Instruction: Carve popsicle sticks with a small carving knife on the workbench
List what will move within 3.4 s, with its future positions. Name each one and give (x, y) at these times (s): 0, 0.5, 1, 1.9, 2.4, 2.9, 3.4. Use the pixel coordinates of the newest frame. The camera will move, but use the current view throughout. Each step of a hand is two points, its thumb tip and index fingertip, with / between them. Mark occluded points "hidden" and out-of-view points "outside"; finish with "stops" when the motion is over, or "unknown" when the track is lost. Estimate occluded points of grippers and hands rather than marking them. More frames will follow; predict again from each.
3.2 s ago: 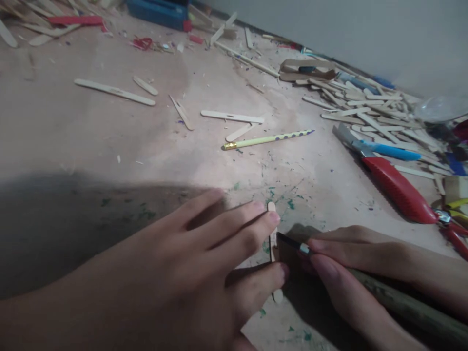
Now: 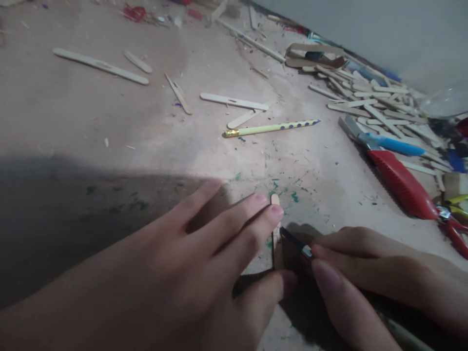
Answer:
olive-green carving knife: hidden hidden (362, 321) (423, 245) (412, 233) (419, 235) (425, 236)
left hand: (255, 314)/(268, 275) (253, 321)/(268, 275) (254, 317)/(271, 272) (264, 328)/(271, 277) unknown

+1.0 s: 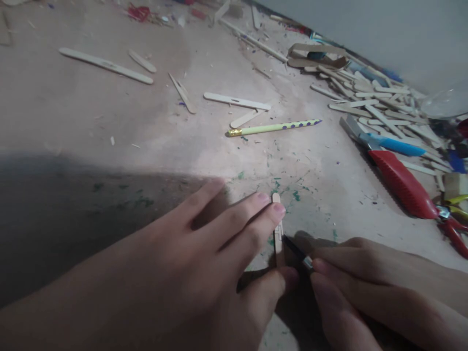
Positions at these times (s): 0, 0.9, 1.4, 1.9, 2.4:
olive-green carving knife: (362, 317) (423, 241) (412, 230) (418, 232) (424, 233)
left hand: (256, 312)/(273, 269) (266, 323)/(273, 274) unknown
right hand: (283, 302)/(294, 285) (314, 210)/(332, 250) (306, 195)/(338, 253) unknown

